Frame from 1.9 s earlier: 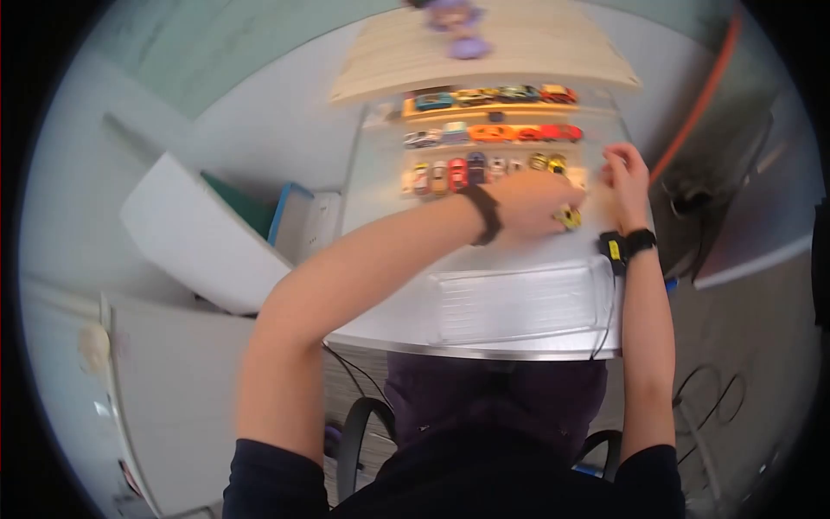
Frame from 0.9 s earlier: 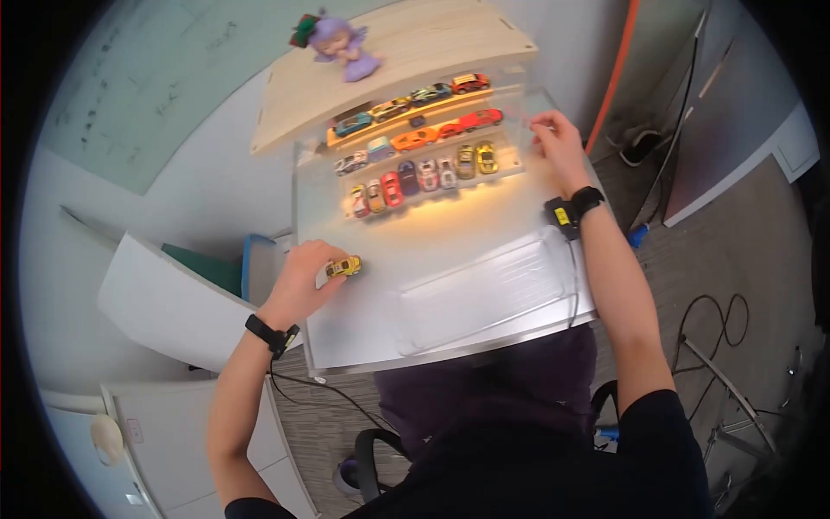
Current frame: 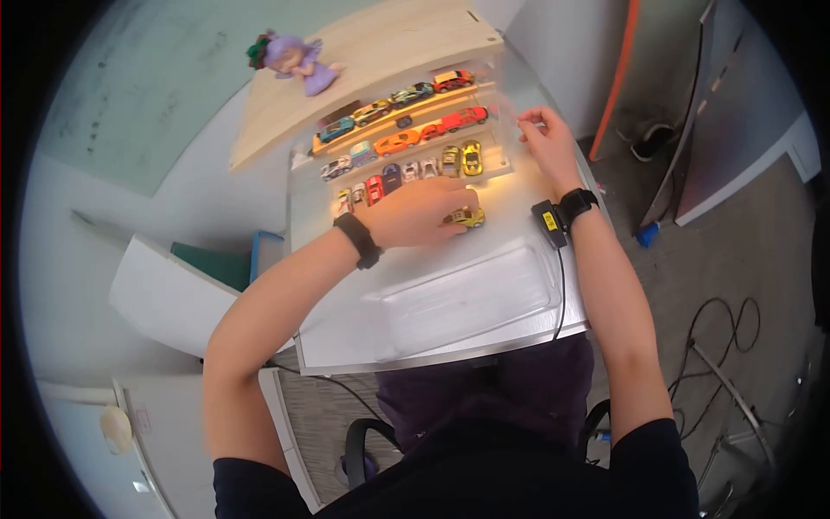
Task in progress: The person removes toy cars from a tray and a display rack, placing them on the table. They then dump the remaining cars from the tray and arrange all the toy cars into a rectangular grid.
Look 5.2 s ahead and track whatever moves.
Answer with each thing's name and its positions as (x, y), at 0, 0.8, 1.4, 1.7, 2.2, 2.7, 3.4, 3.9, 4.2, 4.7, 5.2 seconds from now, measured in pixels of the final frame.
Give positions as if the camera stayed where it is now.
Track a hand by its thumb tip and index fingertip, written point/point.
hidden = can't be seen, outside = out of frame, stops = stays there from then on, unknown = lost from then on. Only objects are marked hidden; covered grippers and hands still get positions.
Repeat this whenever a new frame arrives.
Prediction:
yellow toy car: (464, 218) (304, 291) (368, 257) (310, 291) (390, 245) (340, 271) (306, 297) (403, 237) (302, 301) (393, 241) (361, 259)
left hand: (459, 231)/(470, 211) (304, 302)/(302, 295) (368, 269)/(368, 260) (310, 302)/(306, 295) (389, 259)/(390, 248) (341, 285)/(338, 275) (310, 309)/(305, 302) (406, 250)/(405, 240) (306, 311)/(303, 302) (399, 248)/(398, 239) (362, 272)/(362, 264)

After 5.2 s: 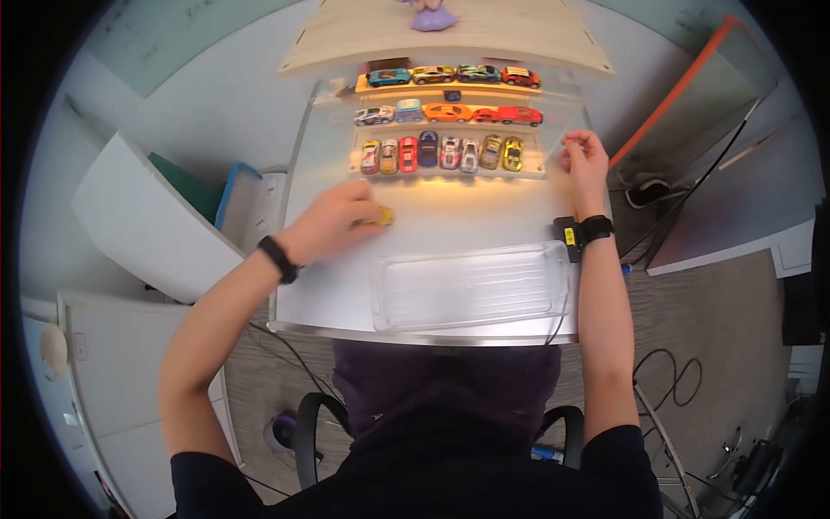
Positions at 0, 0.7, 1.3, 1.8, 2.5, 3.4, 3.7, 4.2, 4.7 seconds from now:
yellow toy car: (376, 217) (283, 233) (316, 222) (346, 219) (352, 218) (444, 214) (468, 216) stops
left hand: (373, 231)/(375, 223) (282, 243)/(284, 220) (312, 237)/(318, 207) (348, 229)/(352, 208) (350, 229)/(354, 208) (438, 222)/(449, 206) (462, 225)/(474, 210) (473, 226)/(484, 216) (469, 228)/(477, 216)

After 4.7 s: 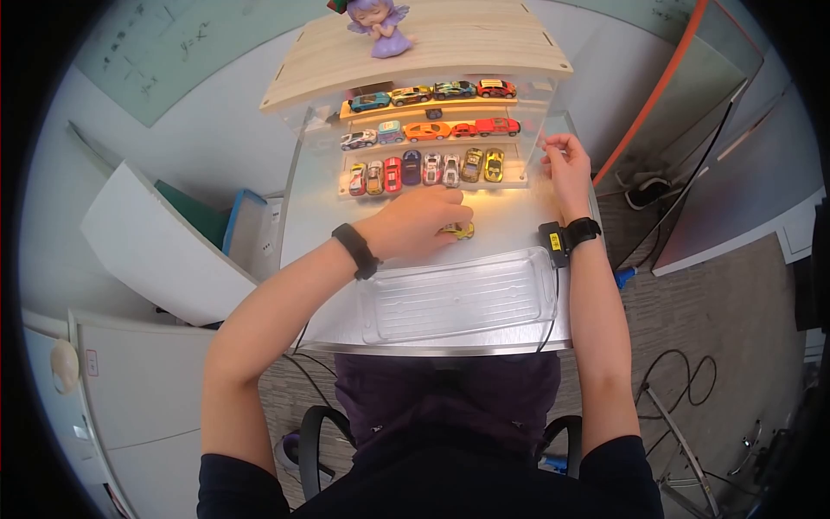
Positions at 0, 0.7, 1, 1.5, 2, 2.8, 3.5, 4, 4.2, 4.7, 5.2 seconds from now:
yellow toy car: (456, 230) (378, 241) (312, 257) (326, 254) (390, 239) (430, 228) (407, 231) (307, 260) (324, 253) (401, 228) (451, 217)
left hand: (453, 241)/(460, 228) (372, 251)/(377, 242) (309, 268)/(316, 258) (299, 263)/(301, 244) (313, 263)/(318, 250) (413, 240)/(422, 223) (395, 245)/(395, 238) (296, 278)/(300, 261) (287, 268)/(294, 246) (321, 250)/(333, 236) (435, 233)/(444, 216)

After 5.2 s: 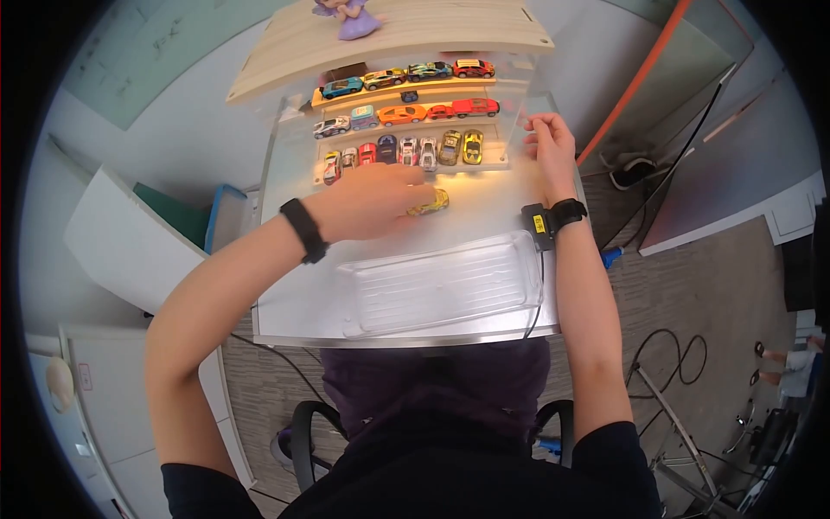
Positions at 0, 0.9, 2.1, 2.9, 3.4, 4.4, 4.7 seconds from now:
yellow toy car: (429, 202) (425, 215) (372, 190) (443, 214) (274, 251) (451, 212) (483, 211)
left hand: (413, 220)/(422, 202) (418, 221)/(420, 217) (365, 205)/(378, 182) (437, 223)/(442, 216) (269, 263)/(273, 251) (444, 220)/(455, 204) (479, 220)/(488, 207)

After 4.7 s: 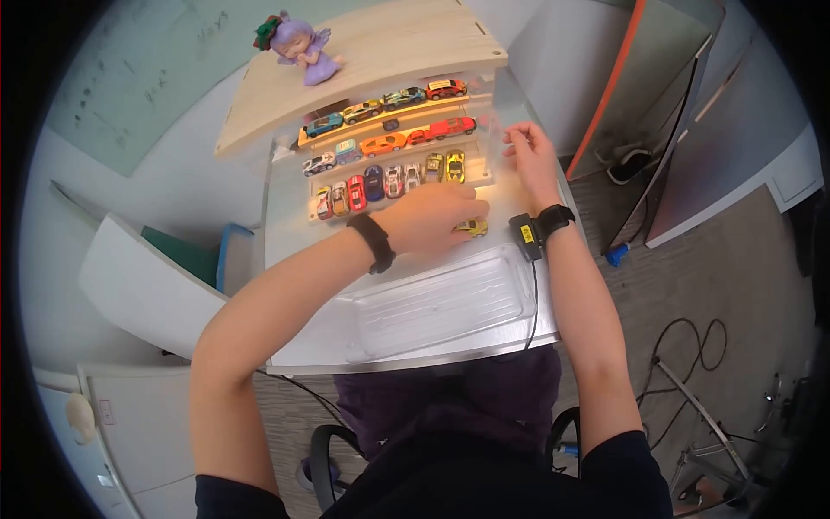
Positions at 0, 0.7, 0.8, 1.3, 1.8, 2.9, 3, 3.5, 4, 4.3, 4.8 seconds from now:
yellow toy car: (469, 228) (272, 281) (265, 276) (301, 251) (466, 219) (291, 269) (296, 266) (382, 235) (389, 229) (375, 269) (381, 293)
left hand: (467, 238)/(474, 224) (259, 298)/(259, 284) (254, 294)/(253, 276) (295, 273)/(300, 248) (466, 229)/(472, 213) (278, 287)/(279, 278) (281, 285)/(284, 270) (327, 253)/(333, 242) (378, 243)/(376, 234) (374, 288)/(369, 267) (379, 327)/(369, 317)
right hand: (511, 131)/(505, 132) (515, 129)/(509, 131) (516, 131)/(510, 133) (513, 130)/(507, 130) (512, 133)/(506, 134) (518, 130)/(512, 132) (517, 130)/(511, 131) (512, 130)/(506, 132) (511, 130)/(505, 131) (515, 129)/(508, 129) (488, 106)/(482, 103)

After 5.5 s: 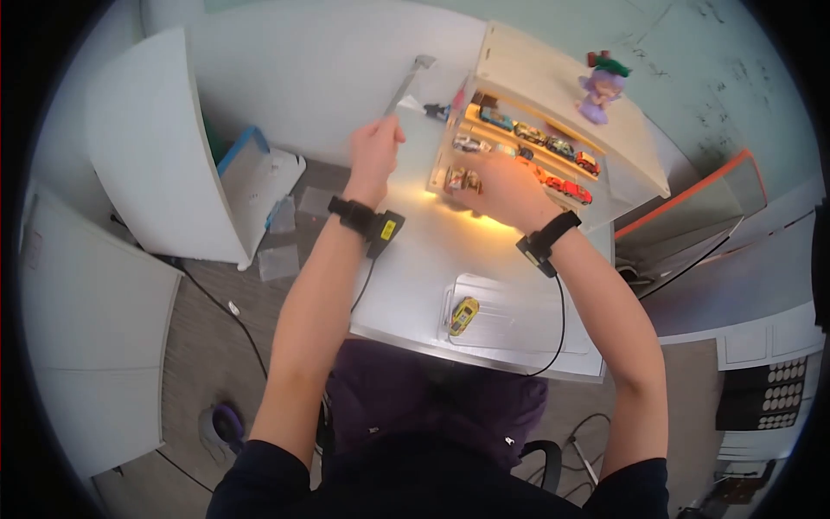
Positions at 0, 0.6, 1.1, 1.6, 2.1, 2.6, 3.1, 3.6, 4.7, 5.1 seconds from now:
white, yellow and red toy car: (455, 179) (457, 179) (495, 330) (473, 312) stops
silver and gold toy car: (472, 183) (472, 183) (472, 183) (472, 183) (472, 183) (472, 183) (468, 186) (508, 300) (486, 319) (486, 319)
left hand: (396, 113)/(398, 137) (412, 139)/(412, 161) (417, 139)/(415, 162) (418, 141)/(418, 163) stops
right hand: (460, 195)/(463, 171) (453, 194)/(453, 170) (499, 347)/(483, 319) (482, 323)/(470, 295) (470, 330)/(452, 296) (484, 216)/(487, 197) (468, 203)/(463, 175) (513, 323)/(499, 292) (509, 232)/(509, 219) (479, 213)/(482, 186)

